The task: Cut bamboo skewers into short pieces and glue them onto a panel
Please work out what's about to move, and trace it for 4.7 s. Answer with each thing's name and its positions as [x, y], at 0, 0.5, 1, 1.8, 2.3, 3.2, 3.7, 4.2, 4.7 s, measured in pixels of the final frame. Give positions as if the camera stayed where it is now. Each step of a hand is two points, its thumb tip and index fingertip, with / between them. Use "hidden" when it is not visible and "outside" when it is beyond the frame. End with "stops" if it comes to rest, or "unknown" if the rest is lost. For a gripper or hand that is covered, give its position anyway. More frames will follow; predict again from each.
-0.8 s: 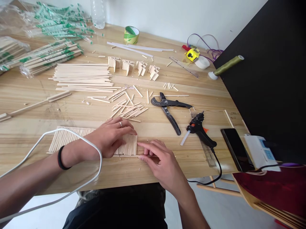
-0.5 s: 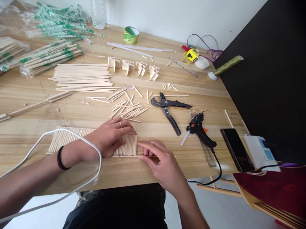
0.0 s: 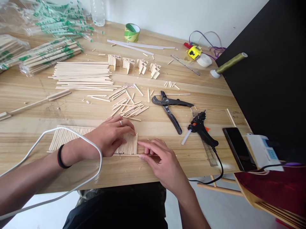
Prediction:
short bamboo stick piece: [137, 143] [137, 143] [137, 144] [133, 119] [124, 115] hidden hidden hidden hidden
left hand: [123, 139]/[134, 138] [123, 139]/[134, 138] [123, 139]/[134, 138] [123, 118]/[123, 124] [120, 117]/[129, 117] [121, 122]/[134, 116] [121, 123]/[132, 118] [122, 124]/[131, 126] [123, 123]/[131, 125]
right hand: [142, 153]/[136, 144] [141, 153]/[135, 144] [141, 153]/[135, 145] [144, 115]/[142, 123] [127, 113]/[124, 122] [129, 118]/[134, 129] [127, 119]/[135, 130] [126, 121]/[137, 130] [127, 122]/[137, 131]

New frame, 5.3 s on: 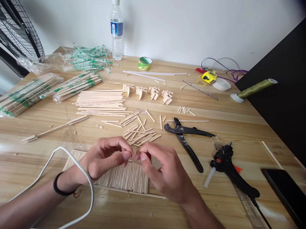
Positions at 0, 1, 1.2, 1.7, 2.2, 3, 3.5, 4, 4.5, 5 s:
short bamboo stick piece: [134, 158] [136, 154] [137, 153] [134, 153] [134, 152] [133, 153] [133, 148] [135, 145] [138, 145] [146, 140]
left hand: [132, 154]/[132, 161] [134, 155]/[134, 160] [134, 155]/[134, 159] [132, 154]/[134, 155] [132, 153]/[133, 157] [130, 154]/[131, 158] [130, 148]/[127, 156] [125, 143]/[120, 153] [131, 152]/[125, 160] [132, 176]/[128, 174]
right hand: [142, 156]/[141, 167] [139, 153]/[138, 161] [141, 151]/[142, 161] [136, 152]/[138, 159] [136, 152]/[136, 160] [134, 154]/[136, 163] [138, 150]/[136, 156] [145, 141]/[144, 148] [145, 148]/[145, 149] [151, 144]/[149, 146]

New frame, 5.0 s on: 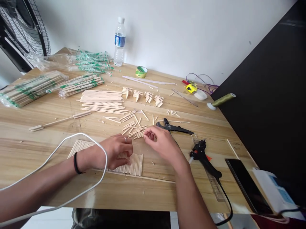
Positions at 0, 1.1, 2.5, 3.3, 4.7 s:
short bamboo stick piece: [142, 134] [142, 168] [143, 164] stops
left hand: [130, 161]/[127, 160] [126, 164]/[135, 169] stops
right hand: [146, 137]/[144, 138] [147, 162]/[144, 164] [146, 162]/[142, 153] [144, 177]/[141, 156] [144, 175]/[143, 172]

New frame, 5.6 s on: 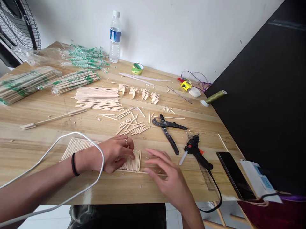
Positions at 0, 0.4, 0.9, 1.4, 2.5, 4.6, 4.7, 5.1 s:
black hot glue gun: [195, 150] [195, 149] [211, 149] [196, 172] [167, 182] hidden hidden [167, 173]
left hand: [125, 160]/[132, 163] [124, 160]/[132, 163] [122, 161]/[139, 160] [123, 165]/[146, 163] [128, 161]/[144, 161] [127, 162]/[145, 158] stops
right hand: [148, 166]/[146, 164] [195, 154]/[196, 145] [200, 152]/[203, 150] [184, 170]/[185, 178] [160, 182]/[159, 176] unknown

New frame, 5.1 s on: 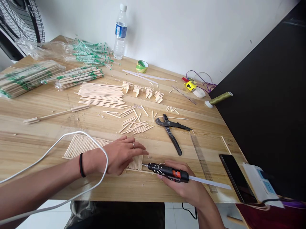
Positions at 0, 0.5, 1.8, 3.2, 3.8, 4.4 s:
black hot glue gun: [170, 172] [169, 170] [169, 162] [170, 167] [169, 168] [168, 165]
left hand: [130, 160]/[148, 156] [130, 160]/[148, 154] [129, 159]/[148, 150] stops
right hand: [160, 174]/[163, 163] [159, 171]/[163, 161] [157, 162]/[158, 165] [161, 171]/[163, 159] [159, 172]/[159, 164] [156, 166]/[162, 171]

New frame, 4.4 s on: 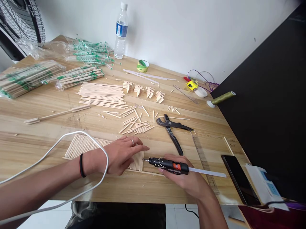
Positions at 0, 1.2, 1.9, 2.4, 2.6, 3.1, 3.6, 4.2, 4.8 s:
black hot glue gun: [170, 165] [172, 175] [171, 175] [170, 174] [170, 174] [174, 172] [177, 147] stops
right hand: [157, 167]/[163, 172] [164, 180]/[164, 165] [162, 180]/[162, 168] unknown

